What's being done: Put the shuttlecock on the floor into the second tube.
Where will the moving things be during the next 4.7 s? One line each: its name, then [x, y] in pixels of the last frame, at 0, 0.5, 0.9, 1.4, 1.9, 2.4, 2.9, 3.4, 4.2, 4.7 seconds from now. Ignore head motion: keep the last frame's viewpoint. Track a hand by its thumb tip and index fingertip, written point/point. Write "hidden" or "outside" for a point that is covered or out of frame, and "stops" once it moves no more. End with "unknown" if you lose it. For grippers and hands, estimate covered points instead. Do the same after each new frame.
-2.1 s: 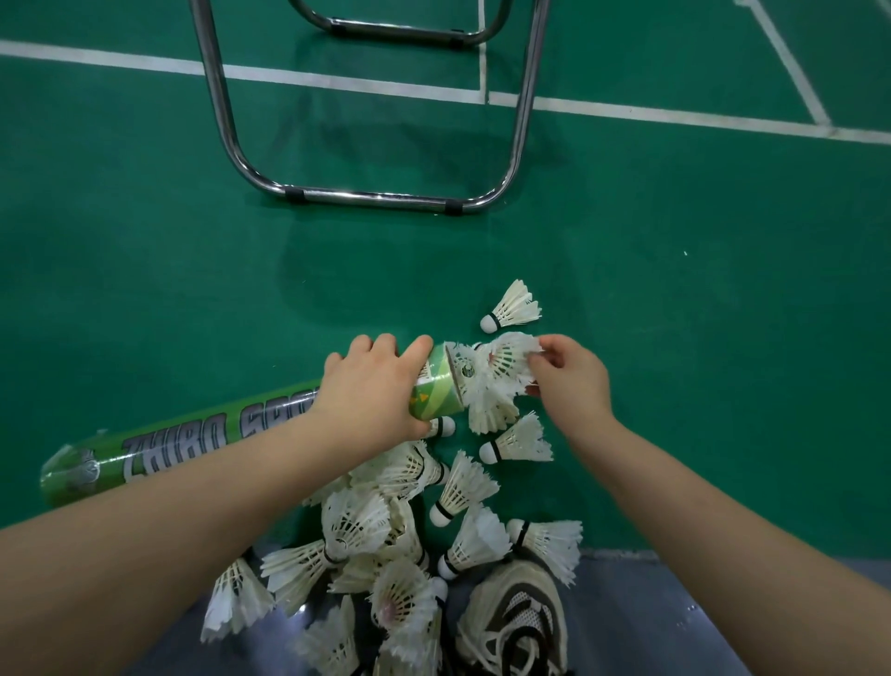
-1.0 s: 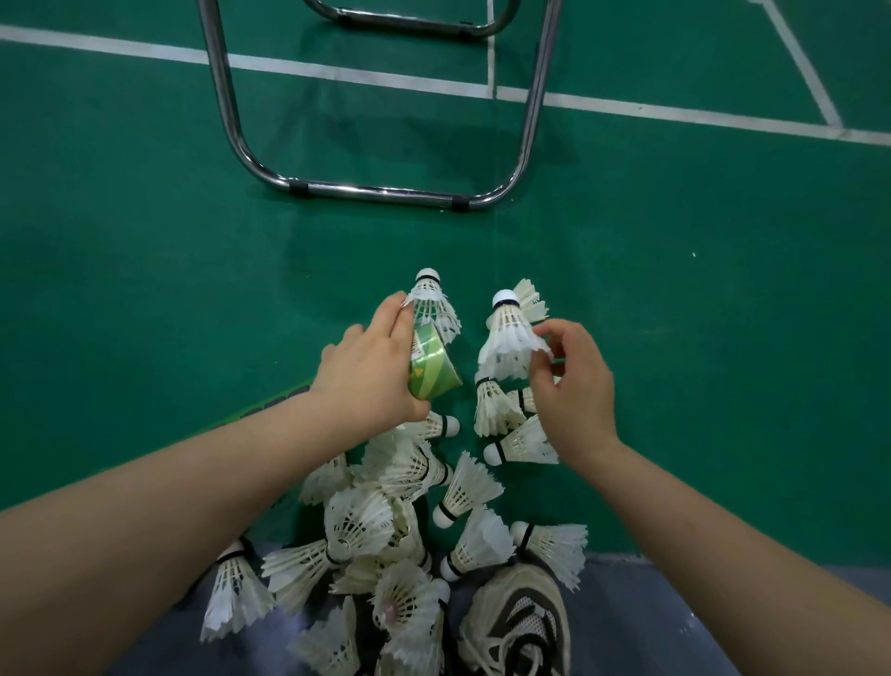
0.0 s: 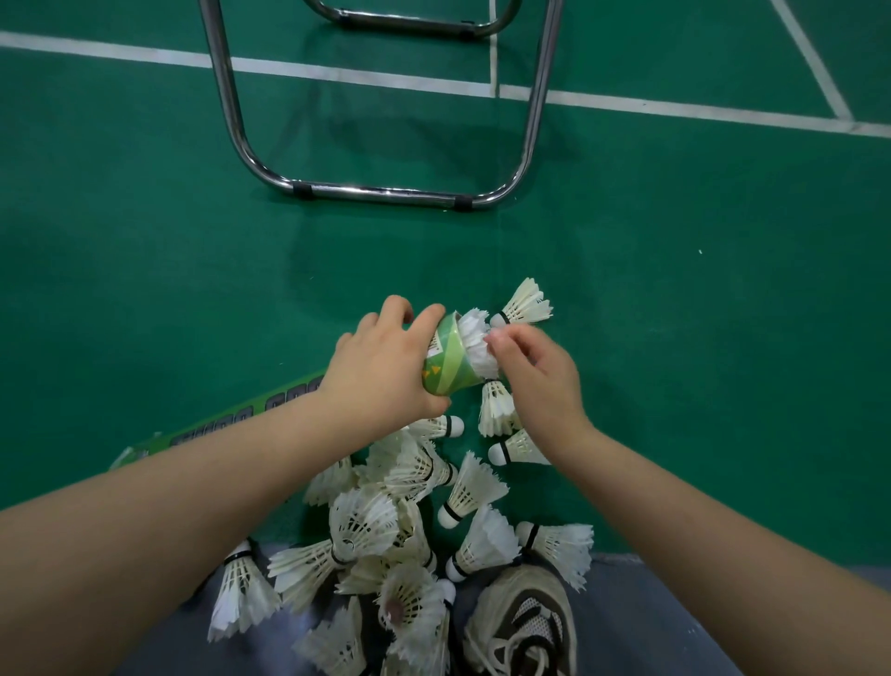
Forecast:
green ZHIBO shuttlecock tube: [278, 400] [275, 395] [257, 381] [233, 362] [250, 367] [286, 392] [339, 389] [352, 386] [359, 388] [325, 404]
white feather shuttlecock: [473, 336] [473, 336] [461, 328] [451, 292] [425, 299] hidden hidden hidden hidden hidden
white feather shuttlecock: [528, 386] [528, 386] [528, 386] [528, 386] [528, 386] [548, 392] [562, 397] [591, 361] hidden hidden
left hand: [451, 395]/[442, 300] [457, 393]/[454, 311] [420, 378]/[420, 296] [393, 357]/[393, 277] [419, 364]/[421, 278] [468, 395]/[476, 309] [509, 405]/[520, 314] [516, 395]/[525, 308] [529, 395]/[529, 298] [493, 409]/[499, 316]
right hand: [488, 329]/[477, 345] [438, 413]/[427, 395] [480, 326]/[471, 321] [477, 303]/[473, 290] [449, 376]/[404, 346] [453, 383]/[439, 390] [584, 387]/[580, 377] [600, 365]/[586, 348] [553, 416]/[510, 404] [547, 352]/[536, 362]

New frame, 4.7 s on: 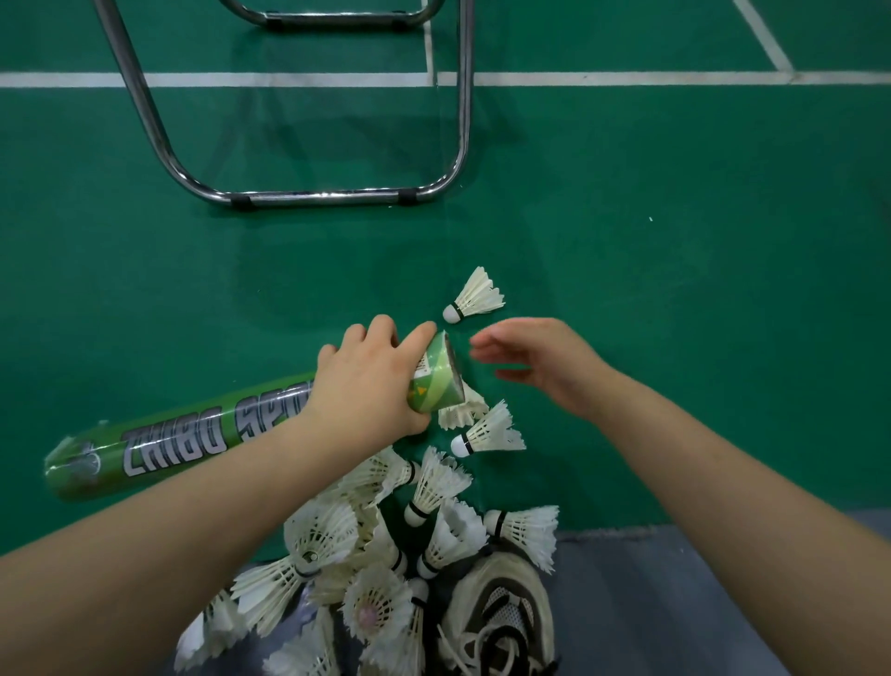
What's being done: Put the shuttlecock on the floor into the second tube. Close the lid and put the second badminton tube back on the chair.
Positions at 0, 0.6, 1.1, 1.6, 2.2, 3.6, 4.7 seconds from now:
green ZHIBO shuttlecock tube: [255, 418] [240, 417] [247, 407] [200, 362] [15, 76] outside outside
white feather shuttlecock: [489, 433] [495, 413] [465, 321] hidden hidden hidden hidden
left hand: [435, 402]/[430, 307] [429, 405]/[424, 310] [428, 383]/[420, 287] [398, 346]/[385, 228] outside outside outside
right hand: [480, 338]/[470, 350] [504, 400]/[505, 408] [482, 318]/[482, 332] [421, 343]/[398, 340] outside outside outside

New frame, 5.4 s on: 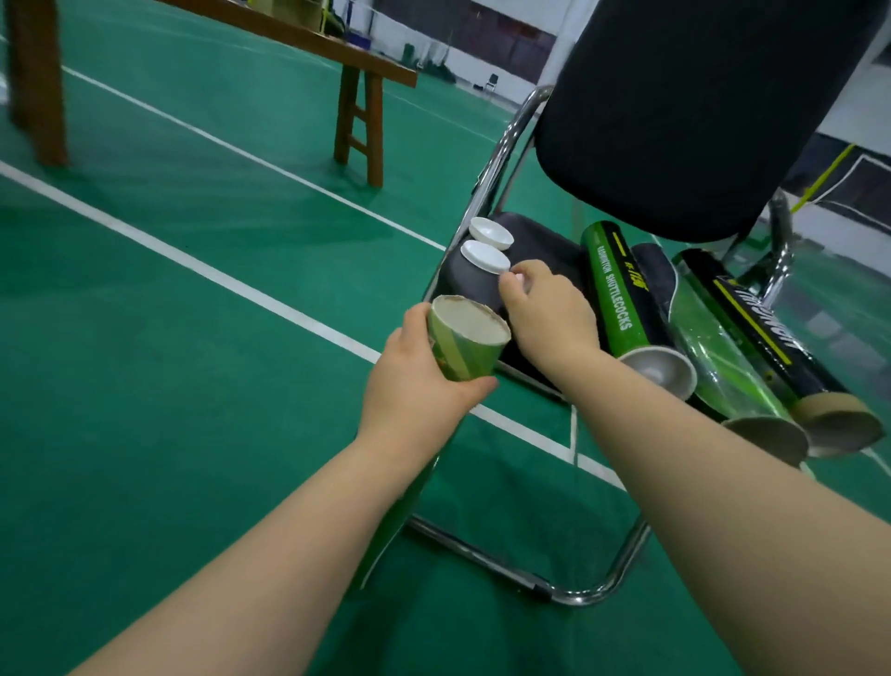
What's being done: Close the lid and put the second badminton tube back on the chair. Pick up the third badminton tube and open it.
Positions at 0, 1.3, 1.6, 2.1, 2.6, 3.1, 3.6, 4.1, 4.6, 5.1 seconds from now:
green ZHIBO shuttlecock tube: [452, 365] outside outside outside outside hidden hidden outside [868, 382] [760, 348]
green and black shuttlecock tube: [710, 355] [710, 355] [710, 355] [710, 355] [710, 355] [710, 355] [710, 355] [711, 354] [712, 352] [687, 337]
white plastic tube lid: [519, 279] [537, 575] [501, 550] [473, 571] outside hidden hidden outside outside [758, 436]
left hand: [496, 372]/[445, 308] [534, 667]/[550, 557] [485, 621]/[517, 546] [482, 625]/[470, 532] outside unknown
right hand: [510, 272]/[518, 268] [505, 639]/[503, 539] [483, 604]/[476, 537] [447, 668]/[432, 577] outside/[694, 597] unknown

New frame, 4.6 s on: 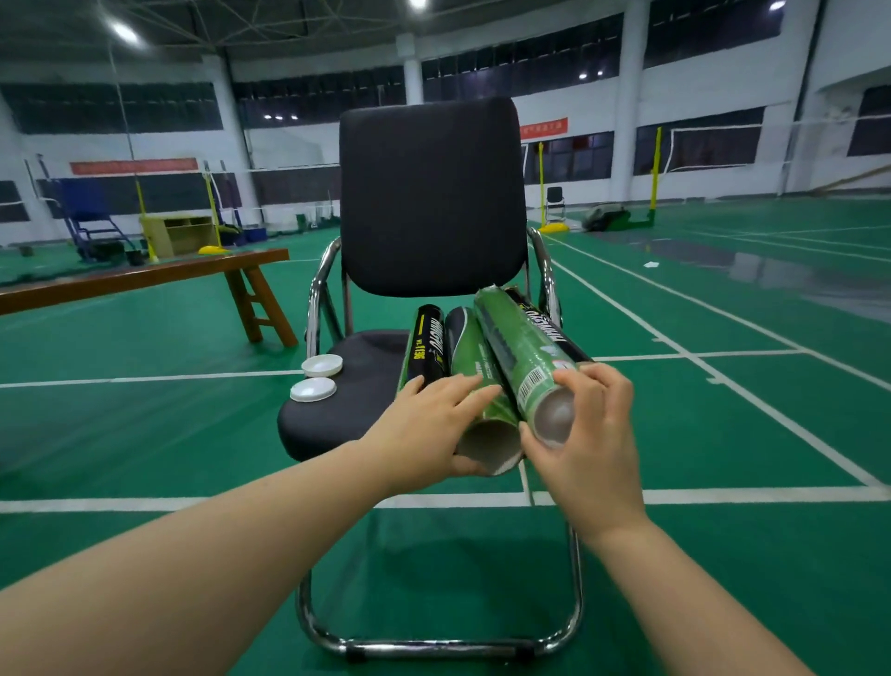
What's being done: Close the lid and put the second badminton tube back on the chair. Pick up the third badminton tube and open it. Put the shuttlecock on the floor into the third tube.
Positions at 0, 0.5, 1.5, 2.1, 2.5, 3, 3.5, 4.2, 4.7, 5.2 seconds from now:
green ZHIBO shuttlecock tube: [523, 355] [505, 354] [479, 358] [479, 358] [479, 358] hidden hidden hidden hidden hidden
green and black shuttlecock tube: [476, 374] [466, 369] [384, 347] outside outside outside outside outside outside outside
white plastic tube lid: [557, 415] [531, 419] hidden [489, 403] [489, 403] hidden hidden hidden hidden hidden
left hand: [490, 461]/[501, 375] [466, 398]/[486, 365] [487, 528]/[539, 294] outside outside outside outside outside outside outside
right hand: [522, 425]/[555, 372] [528, 443]/[527, 372] outside/[459, 427] outside outside outside outside outside outside outside

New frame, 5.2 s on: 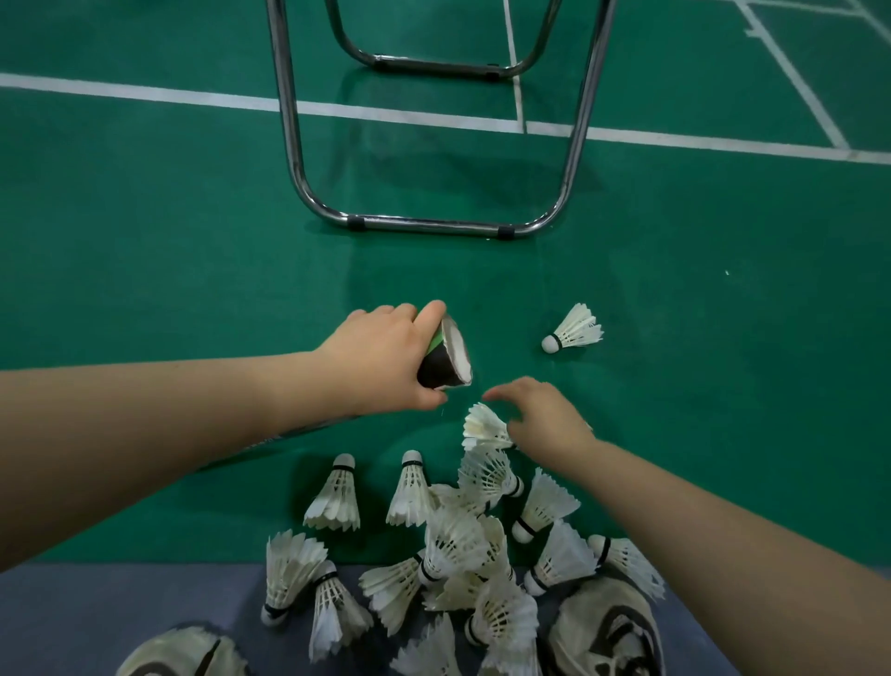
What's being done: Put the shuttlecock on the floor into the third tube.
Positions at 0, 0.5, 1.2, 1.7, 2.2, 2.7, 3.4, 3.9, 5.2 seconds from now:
green and black shuttlecock tube: [437, 360] [431, 369] [419, 368] [406, 363] [341, 420] [329, 410] [339, 413] [338, 412] [194, 492]
white feather shuttlecock: [487, 477] [486, 473] [449, 349] hidden hidden hidden hidden hidden hidden
white feather shuttlecock: [409, 491] [409, 491] [409, 491] [409, 491] [407, 490] [408, 426] [390, 391] stops
white feather shuttlecock: [450, 498] [450, 498] [450, 498] [450, 498] [450, 498] [450, 498] [433, 505] [450, 423] [441, 474]
white feather shuttlecock: [452, 542] [452, 542] [452, 542] [452, 542] [452, 542] [452, 542] [452, 542] [452, 542] [376, 384]
left hand: [451, 384]/[441, 298] [445, 393]/[437, 310] [436, 390]/[429, 308] [417, 403]/[412, 327] [352, 442]/[344, 360] [340, 434]/[328, 353] [349, 440]/[338, 360] [348, 437]/[340, 355] [357, 430]/[337, 363]
right hand: [515, 418]/[482, 395] [512, 511]/[496, 487] [453, 309]/[429, 352] [366, 409]/[369, 388] [389, 517]/[409, 459] [434, 401]/[434, 413] [432, 522]/[453, 493] [476, 418]/[465, 427] [349, 352]/[352, 389]

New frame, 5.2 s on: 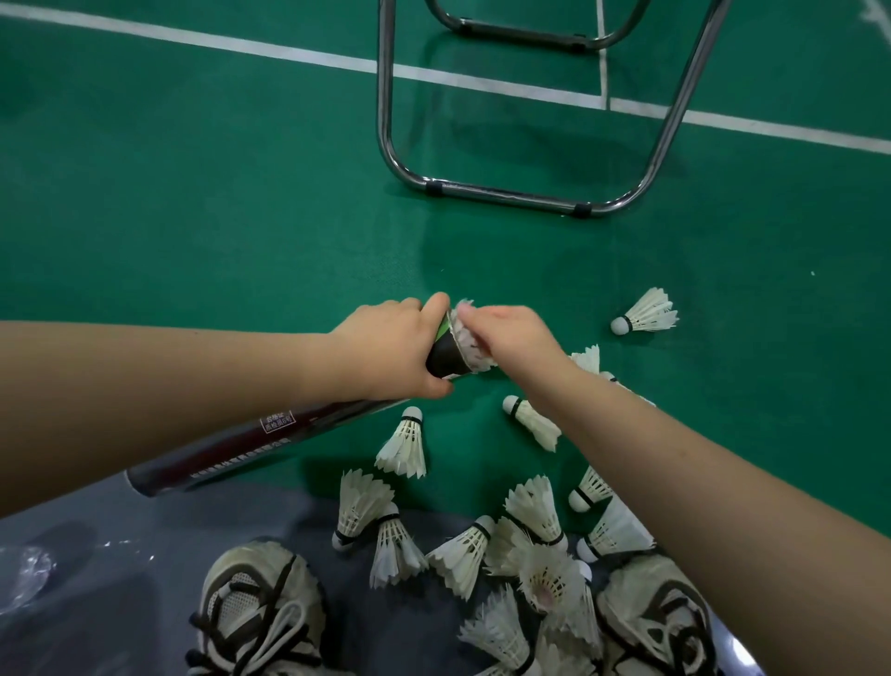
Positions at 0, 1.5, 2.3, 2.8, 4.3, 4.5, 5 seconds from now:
green and black shuttlecock tube: [306, 415] [360, 416] [380, 395] [383, 399] [409, 415] [427, 434] [465, 472]
white feather shuttlecock: [404, 445] [404, 445] [467, 392] stops
white feather shuttlecock: [359, 507] [354, 504] [410, 342] stops
white feather shuttlecock: [395, 549] [395, 549] [395, 549] [404, 531] hidden hidden hidden
left hand: [453, 378]/[438, 314] [367, 438]/[363, 366] [382, 417]/[378, 347] [386, 421]/[387, 341] [412, 436]/[414, 357] [431, 457]/[438, 372] [465, 496]/[480, 407]
right hand: [456, 302]/[458, 338] [354, 480]/[364, 471] [478, 395]/[481, 377] [420, 514]/[399, 480] [493, 459]/[475, 447] [501, 480]/[478, 474] [490, 633]/[498, 604]

